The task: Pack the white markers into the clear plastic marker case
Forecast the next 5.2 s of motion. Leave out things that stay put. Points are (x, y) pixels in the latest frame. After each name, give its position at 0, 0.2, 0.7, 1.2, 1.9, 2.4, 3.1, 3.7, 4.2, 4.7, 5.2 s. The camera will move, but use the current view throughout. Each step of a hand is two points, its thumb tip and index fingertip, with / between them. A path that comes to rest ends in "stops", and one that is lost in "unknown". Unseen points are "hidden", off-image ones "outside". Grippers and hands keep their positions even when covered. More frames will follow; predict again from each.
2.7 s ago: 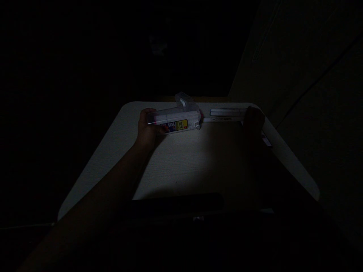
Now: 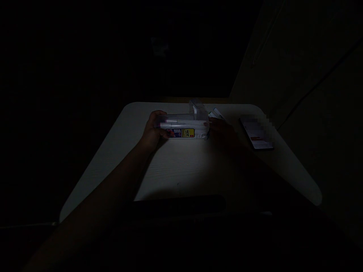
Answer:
clear plastic marker case: (184, 126) (184, 126) (183, 126) (183, 126) (183, 126) (183, 126) (183, 126) (176, 122) (172, 120) stops
pair of white markers: hidden hidden hidden hidden (206, 122) (204, 122) (204, 121) (198, 120) (207, 118) (212, 121) (211, 127)
right hand: (208, 130)/(201, 127) (209, 129)/(202, 126) (209, 129)/(204, 126) (209, 132)/(205, 125) (216, 130)/(212, 122) (216, 129)/(210, 121) (211, 128)/(207, 122) (215, 126)/(212, 124) (222, 122)/(218, 120) (220, 127)/(217, 122) (209, 135)/(201, 128)

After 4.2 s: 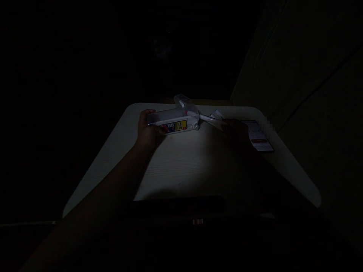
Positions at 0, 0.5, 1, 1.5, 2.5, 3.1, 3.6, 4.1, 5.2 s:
clear plastic marker case: (173, 121) (171, 119) (173, 120) (177, 124) (181, 127) (179, 125) (175, 122) hidden (182, 128)
pair of white markers: (208, 119) (213, 122) (212, 128) (212, 119) stops
white marker: hidden hidden hidden hidden (185, 125) (194, 125) (205, 123) (211, 127) (211, 118)
left hand: (164, 126)/(152, 113) (163, 126)/(150, 114) (163, 129)/(153, 114) (164, 130)/(157, 116) (167, 130)/(163, 116) (169, 128)/(160, 115) (163, 130)/(154, 114) unknown
right hand: (222, 124)/(219, 122) (220, 129)/(217, 124) (210, 137)/(202, 129) (219, 133)/(213, 128) (209, 132)/(206, 130) (211, 131)/(207, 128) (216, 131)/(213, 129) (215, 134)/(217, 132) (206, 136)/(199, 135)

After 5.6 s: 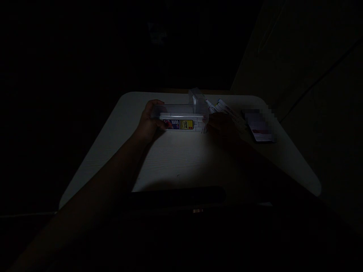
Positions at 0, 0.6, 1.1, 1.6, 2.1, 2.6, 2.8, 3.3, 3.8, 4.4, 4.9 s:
clear plastic marker case: (180, 118) (181, 118) (181, 118) (180, 117) (177, 115) (173, 112) stops
white marker: hidden hidden hidden (184, 117) (204, 115) (219, 110) (219, 110) (212, 116) (209, 116) (219, 110) (216, 115)
left hand: (168, 120)/(161, 106) (169, 118)/(161, 106) (169, 119)/(161, 106) (168, 118)/(160, 106) (166, 116)/(158, 105) (163, 117)/(152, 104) (163, 118)/(151, 103) (162, 120)/(151, 103) (160, 122)/(151, 104) (166, 119)/(151, 104) (162, 121)/(151, 104)
right hand: (206, 126)/(201, 124) (208, 124)/(204, 119) (209, 125)/(205, 119) (210, 127)/(202, 119) (214, 124)/(204, 115) (231, 116)/(226, 105) (232, 116)/(229, 106) (219, 120)/(219, 116) (218, 119)/(214, 115) (232, 115)/(228, 112) (219, 121)/(214, 119)

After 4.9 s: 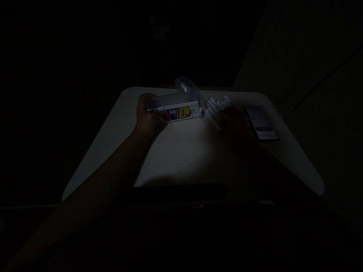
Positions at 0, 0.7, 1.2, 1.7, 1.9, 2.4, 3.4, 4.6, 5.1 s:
white marker: (218, 111) (215, 105) (215, 105) (215, 105) (215, 105) hidden hidden hidden hidden
right hand: (221, 118)/(216, 116) (214, 117)/(212, 117) (215, 117)/(215, 119) (211, 120)/(211, 116) (210, 116)/(209, 120) (206, 123)/(204, 120) (208, 123)/(201, 118) (209, 122)/(203, 119) (209, 123)/(205, 118)

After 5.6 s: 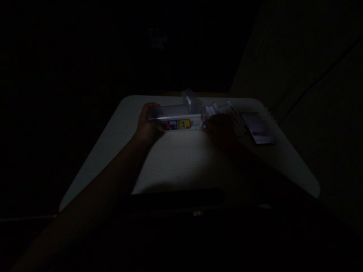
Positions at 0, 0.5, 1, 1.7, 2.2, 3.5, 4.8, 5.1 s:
white marker: hidden hidden hidden (184, 123) (184, 123) (219, 112) (212, 109) (212, 109)
right hand: (205, 128)/(203, 124) (207, 127)/(204, 124) (213, 124)/(208, 121) (209, 126)/(202, 124) (208, 127)/(201, 125) (227, 119)/(224, 118) (208, 128)/(197, 121) (206, 125)/(198, 123)

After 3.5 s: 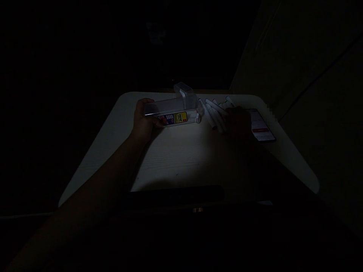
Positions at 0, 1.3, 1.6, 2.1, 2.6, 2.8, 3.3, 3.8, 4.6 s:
white marker: (218, 109) (212, 105) stops
right hand: (227, 115)/(224, 115) (208, 125)/(196, 118) (205, 122)/(197, 120) (201, 118)/(200, 118) (200, 122)/(200, 118) (203, 122)/(200, 119) stops

